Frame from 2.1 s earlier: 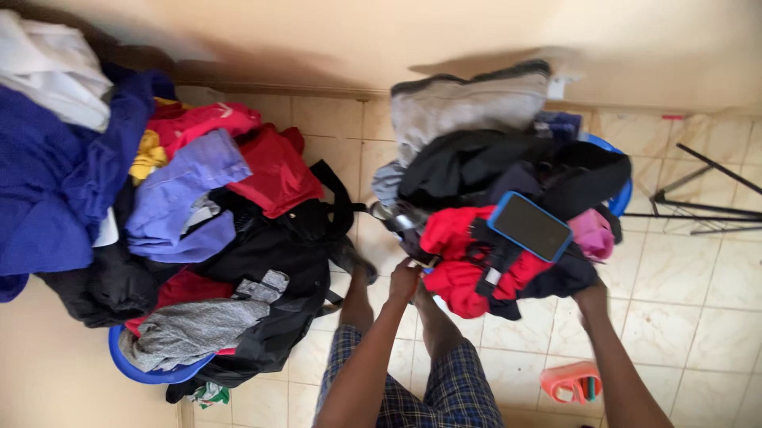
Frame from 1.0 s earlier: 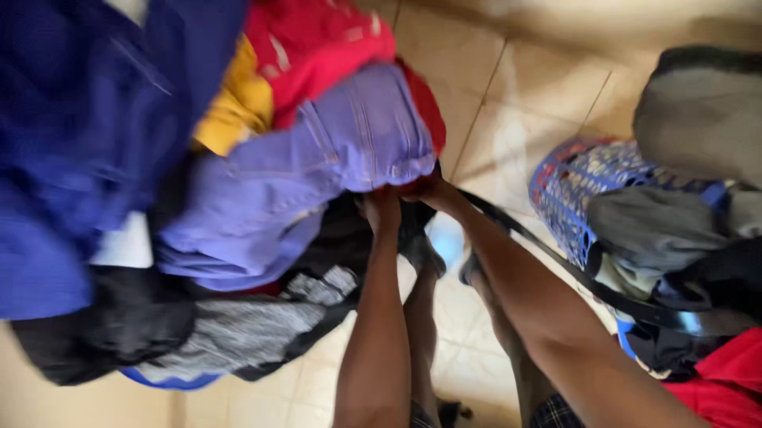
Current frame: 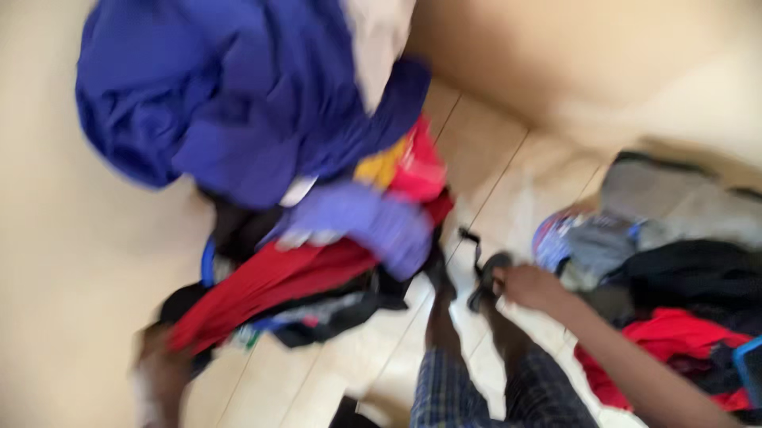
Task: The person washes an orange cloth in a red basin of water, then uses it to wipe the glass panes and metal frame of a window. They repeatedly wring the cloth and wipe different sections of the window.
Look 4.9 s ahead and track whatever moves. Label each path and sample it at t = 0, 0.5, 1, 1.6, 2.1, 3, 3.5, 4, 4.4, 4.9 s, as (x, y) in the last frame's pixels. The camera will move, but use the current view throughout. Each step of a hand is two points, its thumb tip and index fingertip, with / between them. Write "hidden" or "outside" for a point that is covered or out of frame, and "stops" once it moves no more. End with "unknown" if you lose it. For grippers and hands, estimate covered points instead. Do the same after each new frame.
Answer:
black belt: (480, 264) (680, 374) outside hidden hidden hidden hidden hidden hidden hidden
dark red garment: (280, 281) (419, 256) (419, 256) hidden hidden hidden hidden hidden hidden hidden
left hand: (198, 332)/(181, 320) (610, 309)/(618, 276) outside outside outside outside outside outside outside outside
right hand: (499, 294)/(500, 284) outside outside outside outside outside unknown

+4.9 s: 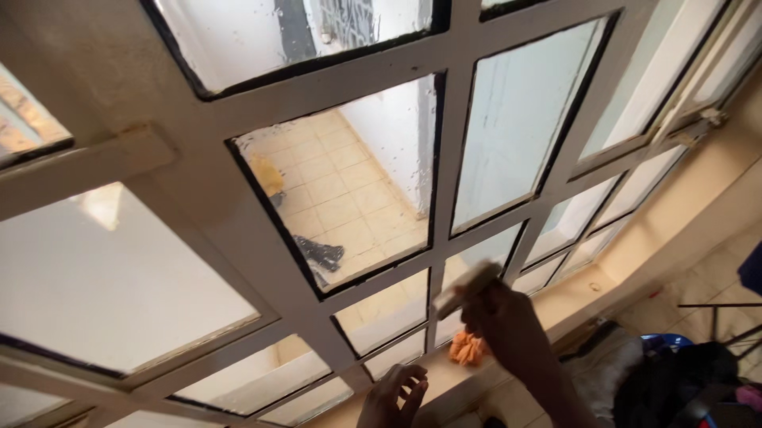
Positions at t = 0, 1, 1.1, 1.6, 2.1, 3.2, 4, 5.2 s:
small scrub brush: (467, 289) (519, 272) (511, 262) (461, 265) (481, 254) (284, 347) (163, 413) outside
left hand: (424, 382)/(421, 373) (483, 322)/(477, 306) (481, 321)/(476, 308) (458, 322)/(450, 311) (392, 344)/(386, 335) (298, 394)/(268, 367) (198, 425)/(195, 406) outside
right hand: (446, 296)/(454, 309) (498, 282)/(501, 265) (502, 282)/(508, 249) (461, 291)/(478, 236) (455, 272)/(485, 221) (309, 360)/(305, 337) (209, 418)/(157, 425) outside

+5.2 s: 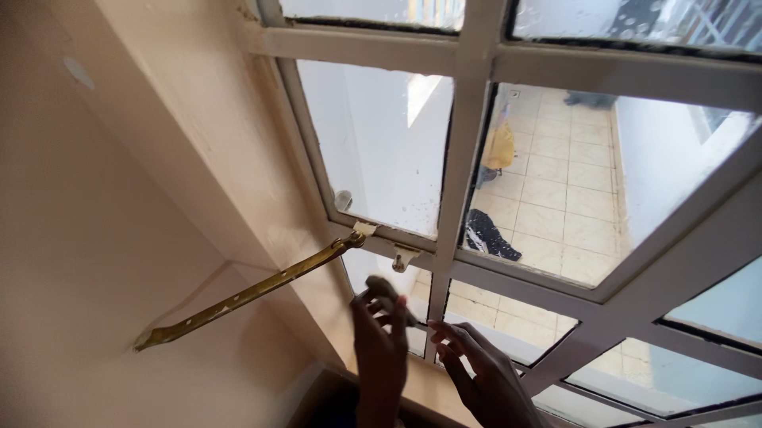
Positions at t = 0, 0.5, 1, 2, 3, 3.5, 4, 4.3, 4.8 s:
small scrub brush: (391, 300) (433, 319) (429, 324) (486, 363) (478, 381) (408, 360) (386, 338) (393, 340) (378, 313)
left hand: (413, 307)/(390, 297) (448, 320)/(423, 299) (449, 339)/(428, 327) (487, 364)/(462, 351) (477, 374)/(469, 375) (404, 357)/(405, 354) (379, 327)/(383, 328) (388, 329)/(391, 334) (391, 320)/(376, 313)
right hand: (443, 354)/(435, 322) (489, 363)/(483, 341) (497, 383)/(491, 364) (500, 423)/(496, 408) outside (437, 371)/(426, 378) (413, 364)/(403, 363) (417, 384)/(408, 387) (420, 400)/(412, 405)

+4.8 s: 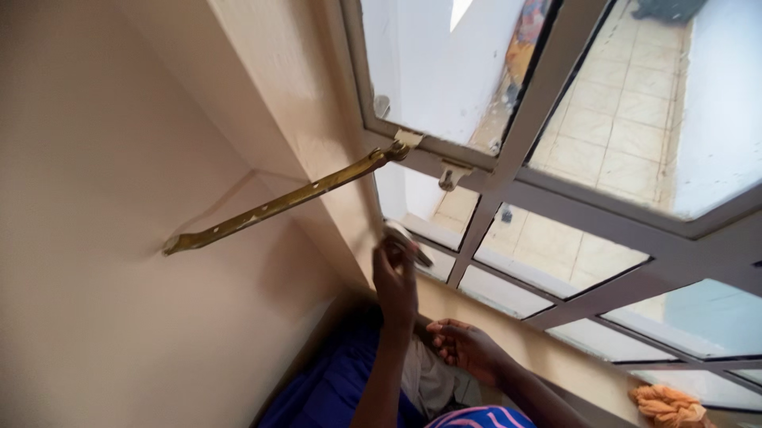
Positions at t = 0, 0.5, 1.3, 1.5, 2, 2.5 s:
small scrub brush: (406, 244) (454, 274) outside outside outside hidden
left hand: (420, 251)/(404, 244) (465, 278)/(447, 262) (620, 256)/(627, 191) (647, 259)/(662, 213) (667, 247)/(692, 190) unknown
right hand: (440, 327)/(432, 330) (473, 305)/(459, 310) outside outside outside unknown

